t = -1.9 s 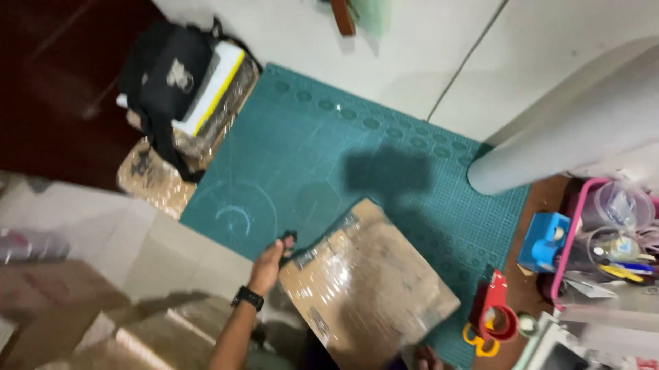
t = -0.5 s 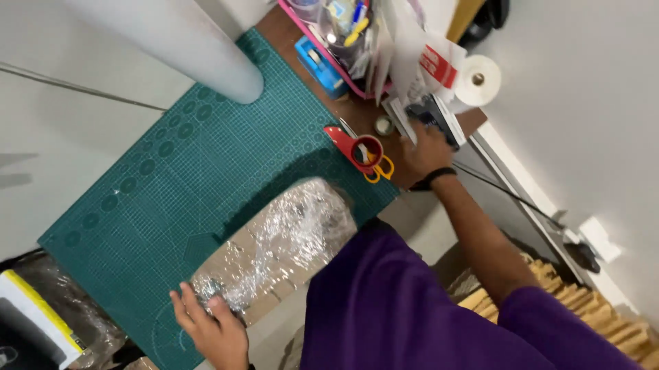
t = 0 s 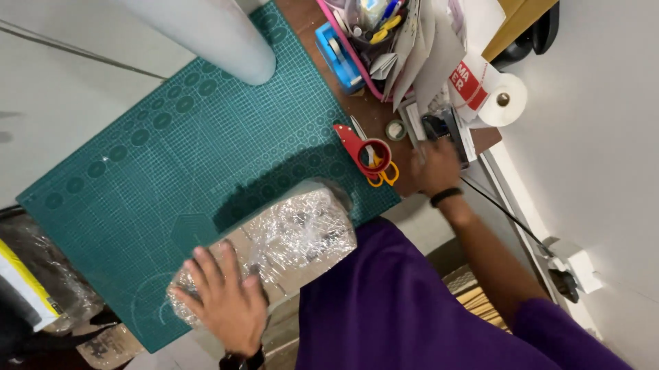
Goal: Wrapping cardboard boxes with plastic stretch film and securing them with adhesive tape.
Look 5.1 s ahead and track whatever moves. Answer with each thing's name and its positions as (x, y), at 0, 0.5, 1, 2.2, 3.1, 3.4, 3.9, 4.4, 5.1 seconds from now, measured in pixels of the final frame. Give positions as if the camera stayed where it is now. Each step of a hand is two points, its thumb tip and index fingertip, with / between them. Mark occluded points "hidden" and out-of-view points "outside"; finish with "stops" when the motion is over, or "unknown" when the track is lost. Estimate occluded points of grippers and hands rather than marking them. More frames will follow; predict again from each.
plastic-wrapped cardboard box bundle: (268, 252) (269, 251) (267, 250) (265, 240) (265, 240) (265, 240) (252, 273) (278, 252) (273, 248)
red packing tape dispenser: (366, 152) (366, 152) (364, 150) (340, 289) (194, 333) (278, 255) (288, 243) (402, 166) (408, 161)
left hand: (245, 273)/(217, 241) (256, 271)/(225, 241) (252, 273)/(223, 243) (261, 369)/(237, 270) (127, 346)/(134, 343) (114, 317)/(125, 308) (142, 318)/(107, 306) (216, 273)/(178, 253) (346, 228)/(340, 208)
right hand: (416, 154)/(415, 147) (415, 135)/(425, 120) (379, 160)/(387, 155) (395, 335)/(381, 334) outside (315, 276)/(254, 259) (317, 255)/(260, 249) (443, 183)/(390, 164) (443, 181)/(386, 143)

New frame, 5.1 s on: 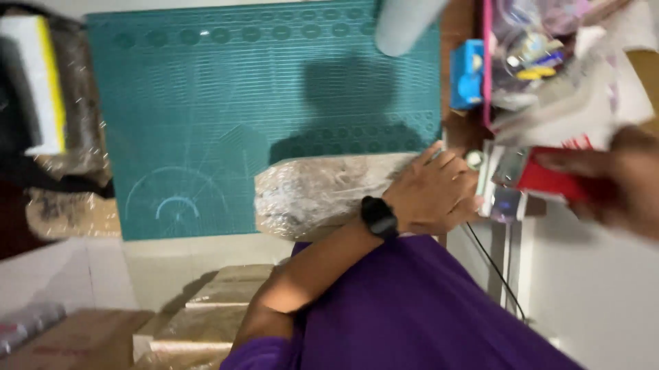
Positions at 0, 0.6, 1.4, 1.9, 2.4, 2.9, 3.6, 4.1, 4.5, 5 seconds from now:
plastic-wrapped cardboard box bundle: (348, 195) (351, 194) (351, 194) (351, 194) (350, 194) (357, 192) (359, 190) (366, 199) (352, 193) (353, 196)
red packing tape dispenser: (556, 175) (393, 251) (414, 222) (528, 213) (493, 204) (497, 210) (440, 157) (443, 169) stops
left hand: (480, 201)/(467, 185) (314, 264)/(331, 236) (225, 212)/(224, 203) (243, 197)/(215, 181) (462, 239)/(469, 204) (450, 237)/(466, 203) (462, 231)/(465, 213) (300, 199)/(284, 164) (250, 190)/(235, 154) (238, 178)/(256, 151)
right hand: (576, 204)/(548, 151) (421, 276)/(397, 260) (433, 248)/(403, 219) (555, 239)/(520, 207) (519, 226)/(480, 192) (516, 234)/(484, 204) (430, 179)/(426, 169) (486, 196)/(503, 186) (466, 169)/(449, 143) (474, 174)/(447, 147)

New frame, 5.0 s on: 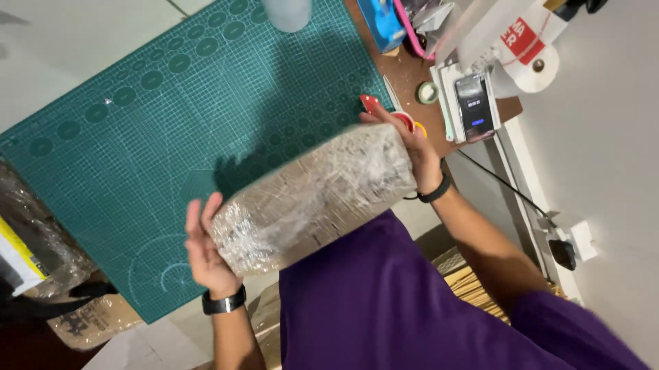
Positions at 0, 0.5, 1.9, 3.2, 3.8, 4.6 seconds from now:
plastic-wrapped cardboard box bundle: (312, 199) (302, 161) (273, 133) (273, 297) (272, 276) (228, 352)
roll of black bubble wrap: hidden hidden hidden (249, 269) (249, 269) (231, 196)
left hand: (193, 240)/(199, 204) (195, 200)/(212, 180) (182, 187)/(173, 157) (328, 308)/(324, 306) (321, 283)/(321, 274) (287, 194)/(287, 196)
right hand: (411, 127)/(378, 108) (372, 88)/(350, 87) (387, 65)/(342, 78) (230, 198)/(230, 189) (249, 200)/(255, 180) (163, 237)/(139, 224)

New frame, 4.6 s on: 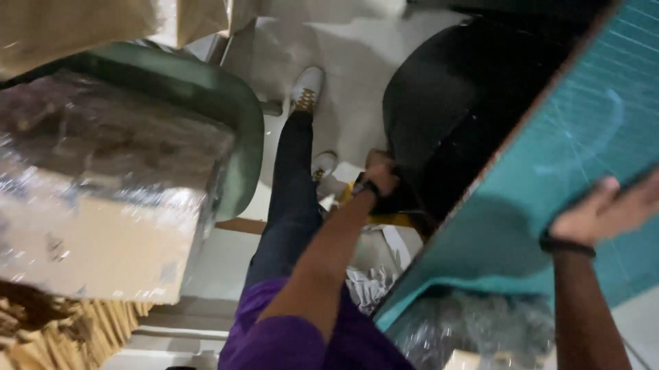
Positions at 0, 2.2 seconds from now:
left hand: (397, 179)/(392, 167) (363, 224)/(357, 221)

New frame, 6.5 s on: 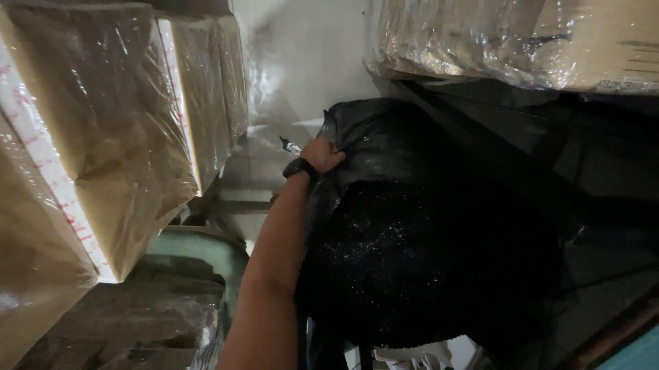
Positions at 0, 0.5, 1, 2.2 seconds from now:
roll of black bubble wrap: (422, 236) (420, 236) (422, 250) outside
left hand: (344, 154)/(333, 157) (319, 156)/(302, 162) (383, 205)/(368, 199) unknown

